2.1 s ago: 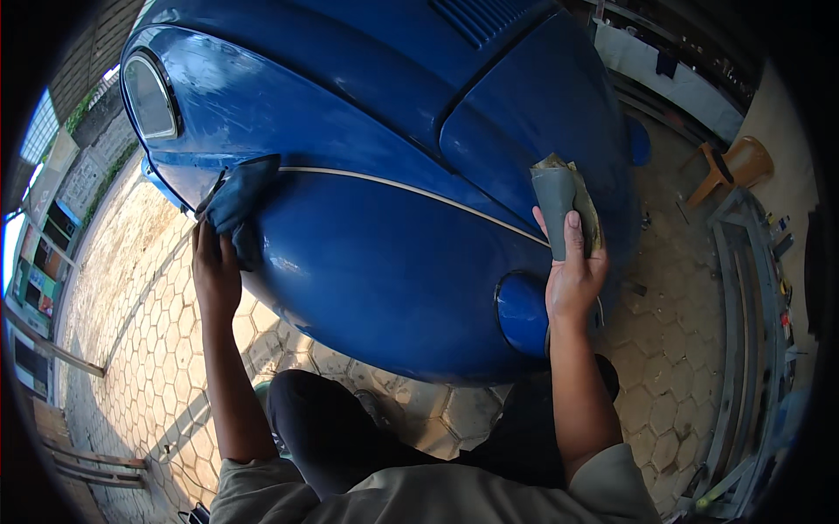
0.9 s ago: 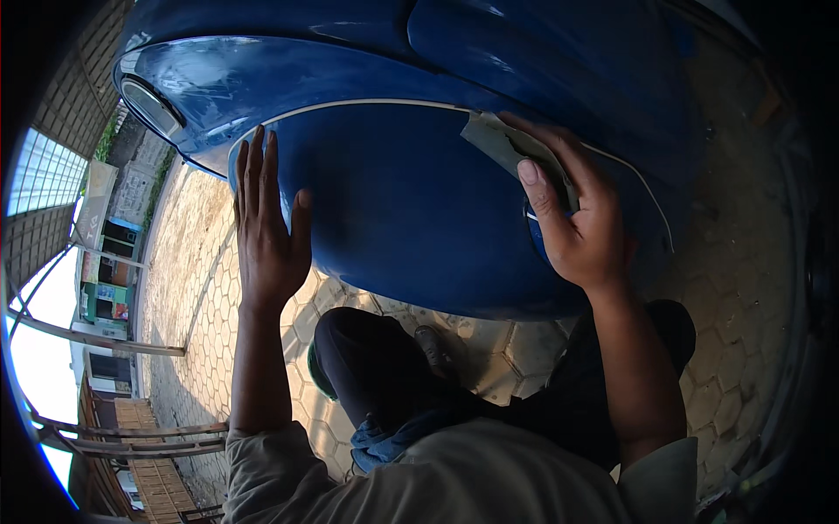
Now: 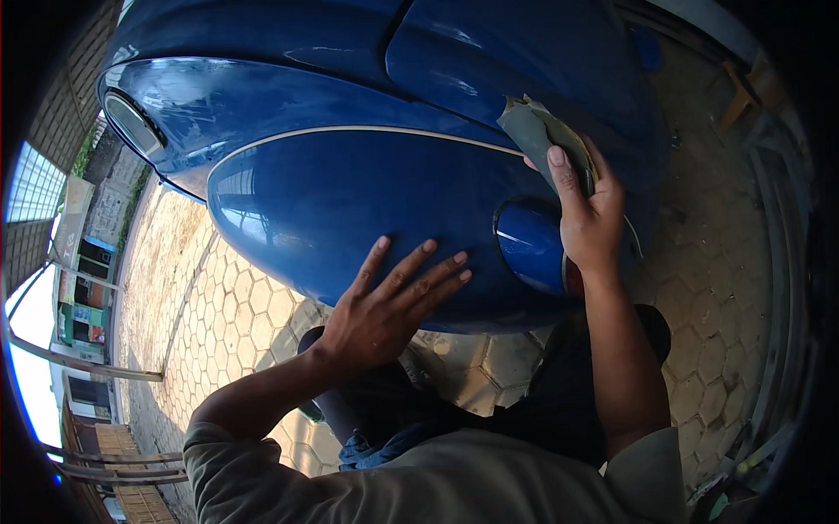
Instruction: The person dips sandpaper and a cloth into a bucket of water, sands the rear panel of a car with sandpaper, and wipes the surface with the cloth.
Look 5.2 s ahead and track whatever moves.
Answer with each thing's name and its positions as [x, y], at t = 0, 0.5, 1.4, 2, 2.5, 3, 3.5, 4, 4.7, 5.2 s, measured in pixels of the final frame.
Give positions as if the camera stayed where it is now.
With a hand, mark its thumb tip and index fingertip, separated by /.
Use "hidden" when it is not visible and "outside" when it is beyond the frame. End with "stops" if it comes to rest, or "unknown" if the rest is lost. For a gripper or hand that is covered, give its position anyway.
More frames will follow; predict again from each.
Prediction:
folded gray sandpaper: [545, 141] [525, 150] [365, 173] [285, 131] [293, 140] [292, 144] [291, 146] [294, 145] [289, 145] [296, 128]
blue cloth: [376, 448] [376, 448] [382, 466] [237, 306] [184, 131] [189, 130] [141, 84] [143, 93] [178, 149] [156, 93]
left hand: [426, 309]/[458, 257] [415, 246]/[375, 177] [395, 451]/[405, 436] [219, 323]/[211, 310] [226, 98]/[190, 121] [205, 100]/[188, 117] [152, 64]/[135, 71] [161, 79]/[139, 77] [204, 128]/[195, 127] [205, 68]/[183, 71]
right hand: [555, 147]/[540, 126] [533, 156]/[524, 123] [397, 201]/[358, 173] [321, 125]/[279, 132] [329, 139]/[294, 136] [331, 141]/[290, 140] [332, 142]/[290, 141] [334, 140]/[294, 139] [330, 144]/[286, 140] [323, 121]/[294, 110]

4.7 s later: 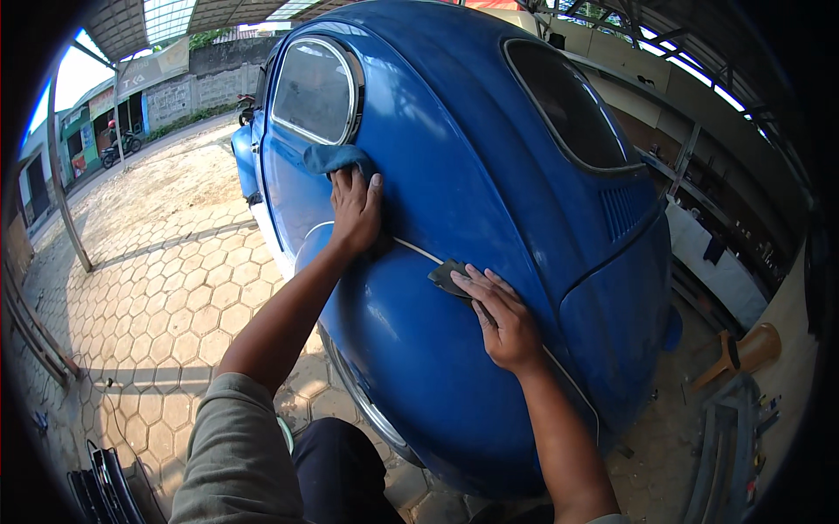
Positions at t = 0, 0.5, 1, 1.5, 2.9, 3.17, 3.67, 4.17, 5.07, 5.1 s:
folded gray sandpaper: [452, 279] [483, 282] [606, 315] [556, 323] [532, 334] [507, 352] [325, 458] [234, 403] [228, 378] [227, 372]
blue cloth: [341, 168] [398, 118] [513, 325] [360, 216] [435, 370] [339, 302] outside stops
left hand: [373, 177]/[356, 162] [440, 150]/[414, 122] [534, 384]/[542, 355] [351, 214]/[354, 206] [421, 399]/[434, 364] [355, 342]/[354, 318] [330, 515]/[322, 498] [230, 409]/[224, 406] [225, 378]/[232, 375] [223, 370]/[230, 367]
right hand: [478, 304]/[457, 276] [505, 296]/[493, 270] [613, 339]/[617, 310] [567, 341]/[559, 317] [524, 343]/[534, 314] [505, 366]/[509, 339] [325, 458]/[334, 442] [354, 478]/[355, 457] [397, 472]/[396, 461] [399, 461]/[398, 449]

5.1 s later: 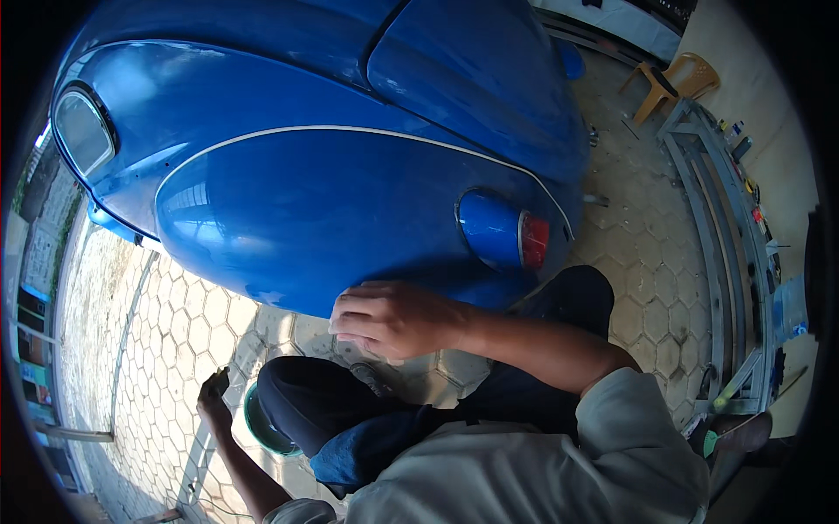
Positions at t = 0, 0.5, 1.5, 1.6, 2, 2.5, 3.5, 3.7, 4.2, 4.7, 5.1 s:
folded gray sandpaper: [216, 384] [228, 351] [316, 184] [355, 166] [229, 167] [339, 167] [224, 181] [251, 187] [375, 185] [234, 184] [402, 185]
left hand: [213, 386]/[215, 377] [253, 410]/[251, 406] [249, 200]/[230, 159] [242, 206]/[221, 168] [223, 226]/[192, 195] [254, 237]/[220, 202] [199, 245]/[188, 213] [192, 253]/[184, 219] [238, 263]/[202, 237] [248, 256]/[205, 235] [275, 236]/[243, 201]
right hand: [349, 347]/[341, 335] [373, 257]/[392, 163] [345, 206]/[313, 157] [374, 199]/[353, 146] [243, 214]/[208, 173] [367, 233]/[327, 159] [240, 242]/[203, 177] [274, 266]/[231, 194] [399, 222]/[356, 182] [247, 220]/[217, 171] [426, 243]/[383, 173]

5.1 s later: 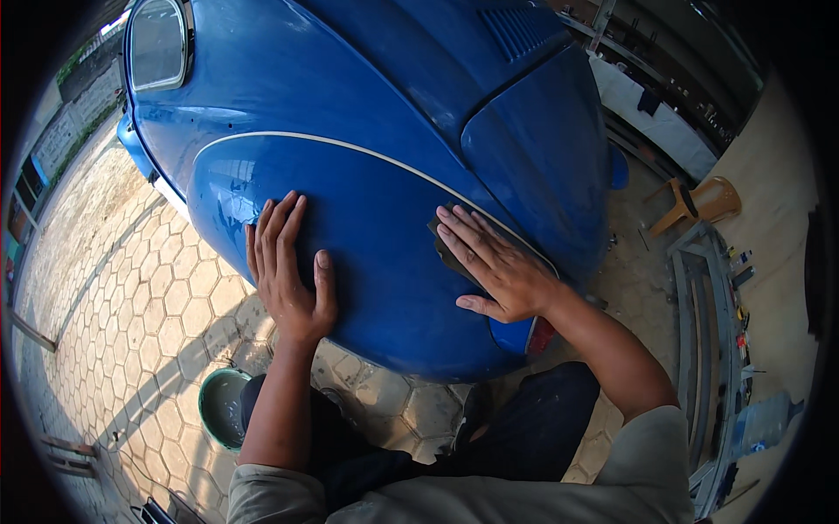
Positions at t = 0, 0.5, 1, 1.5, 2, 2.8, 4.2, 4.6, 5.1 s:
folded gray sandpaper: [450, 244] [341, 202] [357, 201] [447, 237] [377, 218] [373, 222] [437, 287] [434, 277] [453, 259]
left hand: [318, 247]/[299, 199] [300, 246]/[286, 201] [294, 247]/[286, 206] [292, 257]/[279, 211] [292, 254]/[278, 207] [297, 252]/[279, 204] [283, 250]/[270, 202] stops
right hand: [450, 303]/[437, 227] [347, 261]/[329, 182] [398, 226]/[343, 182] [472, 271]/[434, 214] [404, 258]/[369, 201] [384, 265]/[373, 197] [381, 317]/[455, 258] [377, 302]/[449, 248] [415, 269]/[475, 233]

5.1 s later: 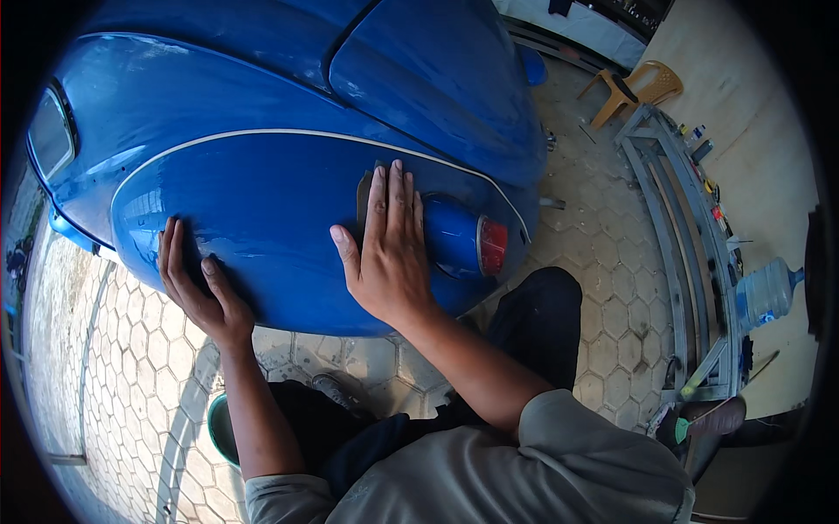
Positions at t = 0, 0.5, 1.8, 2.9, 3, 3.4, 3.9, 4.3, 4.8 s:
folded gray sandpaper: [368, 204] [368, 179] [366, 174] [333, 179] [337, 189] [337, 210] [354, 239] [203, 209] [309, 195]
right hand: [333, 228]/[384, 171] [323, 199]/[385, 151] [354, 194]/[386, 152] [308, 212]/[348, 144] [317, 230]/[351, 158] [316, 249]/[349, 172] [347, 282]/[344, 206] [221, 241]/[186, 181] [342, 217]/[280, 175]

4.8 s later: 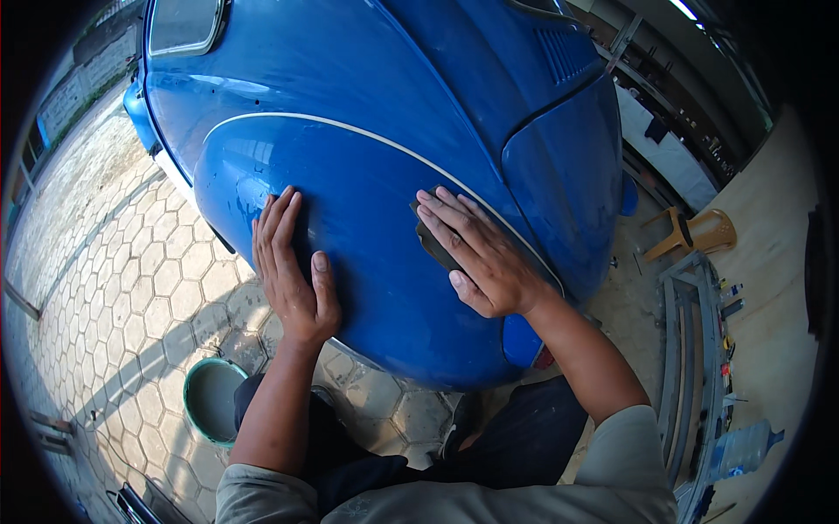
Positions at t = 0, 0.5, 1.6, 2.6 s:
folded gray sandpaper: [437, 238] [319, 180] [386, 212] [392, 235]
right hand: [453, 272]/[420, 207] [333, 208]/[301, 152] [401, 240]/[365, 184] [392, 271]/[380, 200]

